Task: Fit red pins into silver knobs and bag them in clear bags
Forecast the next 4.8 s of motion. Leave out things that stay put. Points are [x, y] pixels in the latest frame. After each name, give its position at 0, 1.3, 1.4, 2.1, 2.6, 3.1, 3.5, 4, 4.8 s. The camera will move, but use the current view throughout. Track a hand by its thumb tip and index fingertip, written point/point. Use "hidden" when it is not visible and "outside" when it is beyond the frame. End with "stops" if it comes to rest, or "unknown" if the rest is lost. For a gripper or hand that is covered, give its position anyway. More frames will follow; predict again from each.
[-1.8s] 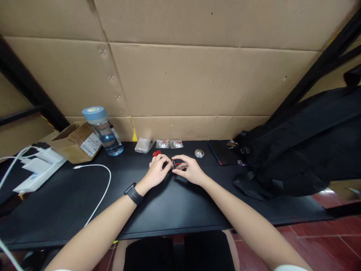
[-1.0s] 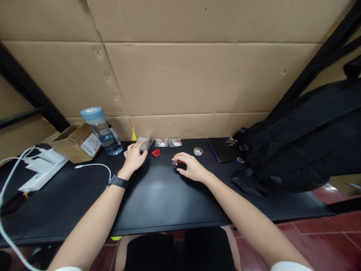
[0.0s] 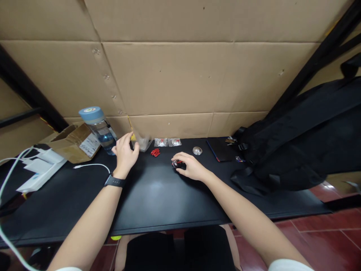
pair of silver knobs with red pins: [176, 163] [185, 156] [185, 157] [187, 165] [181, 163] [179, 163] [179, 160] [175, 156] [176, 157]
small clear plastic bag: [139, 139] [173, 156] [173, 156] [175, 157] [174, 157] [174, 157] [174, 157] [174, 158] [176, 162]
left hand: [137, 143]/[134, 133] [173, 176]/[181, 168] [173, 176]/[180, 168] [174, 176]/[183, 170] [174, 177]/[183, 170] [173, 178]/[182, 171] [174, 177]/[183, 171] [174, 178]/[182, 172] [163, 170]/[171, 163]
right hand: [178, 170]/[171, 162] [185, 162]/[182, 155] [186, 163]/[182, 157] [187, 170]/[187, 166] [183, 171]/[183, 165] [182, 168]/[181, 163] [179, 163]/[180, 156] [179, 157]/[178, 154] [186, 159]/[181, 157]

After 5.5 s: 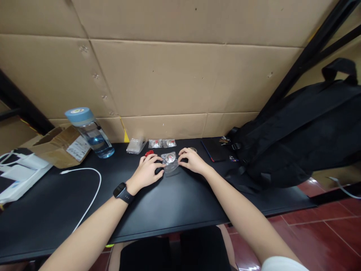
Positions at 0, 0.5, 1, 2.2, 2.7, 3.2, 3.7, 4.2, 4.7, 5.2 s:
pair of silver knobs with red pins: [171, 159] [170, 159] [170, 159] [168, 160] [169, 161] [172, 156] [176, 151] hidden hidden hidden
small clear plastic bag: [170, 163] [169, 159] [169, 159] [167, 160] [168, 162] [167, 159] [175, 151] [179, 146] [178, 142] [182, 141]
left hand: [163, 171]/[166, 168] [162, 164]/[161, 166] [162, 163]/[164, 160] [161, 161]/[159, 150] [161, 163]/[160, 154] [160, 162]/[161, 157] [159, 165]/[162, 160] [159, 166]/[162, 162] [143, 157]/[144, 154] [150, 159]/[151, 159]
right hand: [179, 164]/[178, 164] [177, 162]/[177, 163] [178, 160]/[172, 156] [172, 159]/[171, 155] [175, 163]/[173, 155] [170, 167]/[166, 164] [177, 159]/[175, 155] [176, 154]/[177, 150] [178, 148]/[178, 144] [190, 153]/[189, 149]

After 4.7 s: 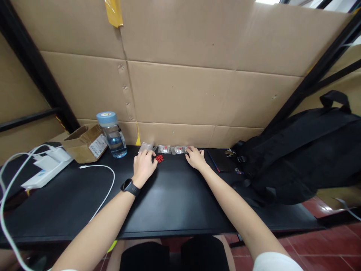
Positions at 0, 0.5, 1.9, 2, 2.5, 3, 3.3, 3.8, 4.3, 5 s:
round silver knob: hidden [199, 158] [188, 162] [186, 163] [180, 165] [177, 166] [177, 166] [178, 167] [177, 168] [177, 171]
small red pin: hidden hidden [170, 172] [169, 172] [174, 167] [175, 167] [175, 167] [177, 167] [177, 168] [177, 170]
left hand: [155, 159]/[155, 157] [160, 163]/[161, 163] [169, 174]/[169, 173] [169, 173]/[169, 174] [173, 167]/[173, 169] [174, 168]/[175, 168] [173, 168]/[175, 167] [175, 167]/[175, 168] [174, 168]/[175, 167] [174, 170]/[175, 170]
right hand: [187, 155]/[186, 151] [198, 161]/[197, 157] [188, 168]/[187, 155] [186, 169]/[186, 157] [181, 173]/[181, 160] [177, 175]/[179, 161] [177, 175]/[179, 162] [179, 169]/[179, 169] [180, 168]/[178, 166] [181, 171]/[178, 171]

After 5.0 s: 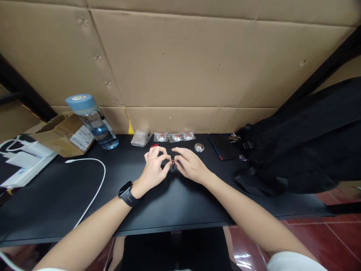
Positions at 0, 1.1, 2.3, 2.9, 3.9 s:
round silver knob: hidden hidden hidden [198, 147] [183, 150]
left hand: [169, 162]/[171, 161] [173, 166]/[172, 153] [171, 169]/[174, 161] [155, 148]/[155, 146] [167, 153]/[170, 151]
right hand: [177, 163]/[174, 162] [181, 160]/[179, 160] [186, 157]/[184, 156] [199, 150]/[198, 145] [183, 157]/[185, 148]

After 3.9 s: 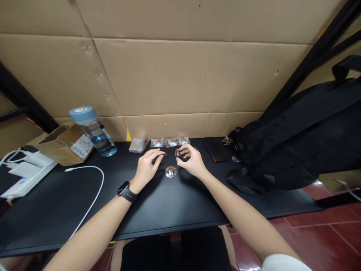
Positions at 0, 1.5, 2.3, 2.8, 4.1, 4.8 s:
round silver knob: [171, 172] [171, 172] [171, 172] [171, 172] [170, 171] [172, 163]
small red pin: [170, 169] [170, 169] [170, 169] [170, 169] [172, 168] [174, 161]
round silver knob: [178, 154] [168, 160] [169, 164] [166, 164] [163, 166] [167, 163]
small red pin: [165, 154] [166, 162] [165, 164] [169, 163] [161, 163] [165, 161]
left hand: [162, 157]/[165, 155] [166, 162]/[168, 162] [172, 173]/[169, 156] [167, 170]/[169, 159] [161, 164]/[163, 167] [164, 162]/[164, 163]
right hand: [178, 160]/[179, 152] [168, 169]/[173, 160] [171, 164]/[170, 166] [173, 162]/[172, 164] [172, 170]/[171, 169] [173, 161]/[174, 163]

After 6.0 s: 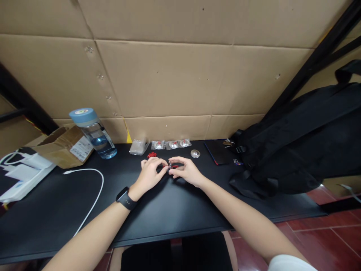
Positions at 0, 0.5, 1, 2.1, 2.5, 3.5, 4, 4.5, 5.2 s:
round silver knob: [171, 165] [175, 164] [175, 163] [186, 160] [183, 169] [181, 171] [177, 169] [177, 164] [174, 163]
small red pin: [175, 166] [176, 164] [177, 163] [188, 160] [186, 166] [184, 170] [179, 167] hidden hidden
round silver knob: [170, 165] [172, 163] [174, 163] [184, 159] [182, 169] [179, 172] [175, 170] [175, 165] [172, 163]
small clear plastic bag: hidden [140, 146] [138, 146] [170, 165] [170, 165] [172, 165] [171, 166] [173, 167] [174, 169]
left hand: [167, 167]/[167, 168] [142, 153]/[143, 148] [138, 152]/[139, 146] [170, 177]/[171, 178] [171, 185]/[179, 176] [172, 188]/[180, 179] [172, 189]/[181, 180] [172, 189]/[181, 181] [164, 173]/[169, 173]
right hand: [170, 173]/[169, 161] [177, 170]/[170, 162] [178, 170]/[171, 161] [187, 166]/[182, 156] [184, 175]/[181, 168] [184, 177]/[181, 173] [181, 175]/[180, 170] [176, 168]/[177, 161] [179, 165]/[178, 163]

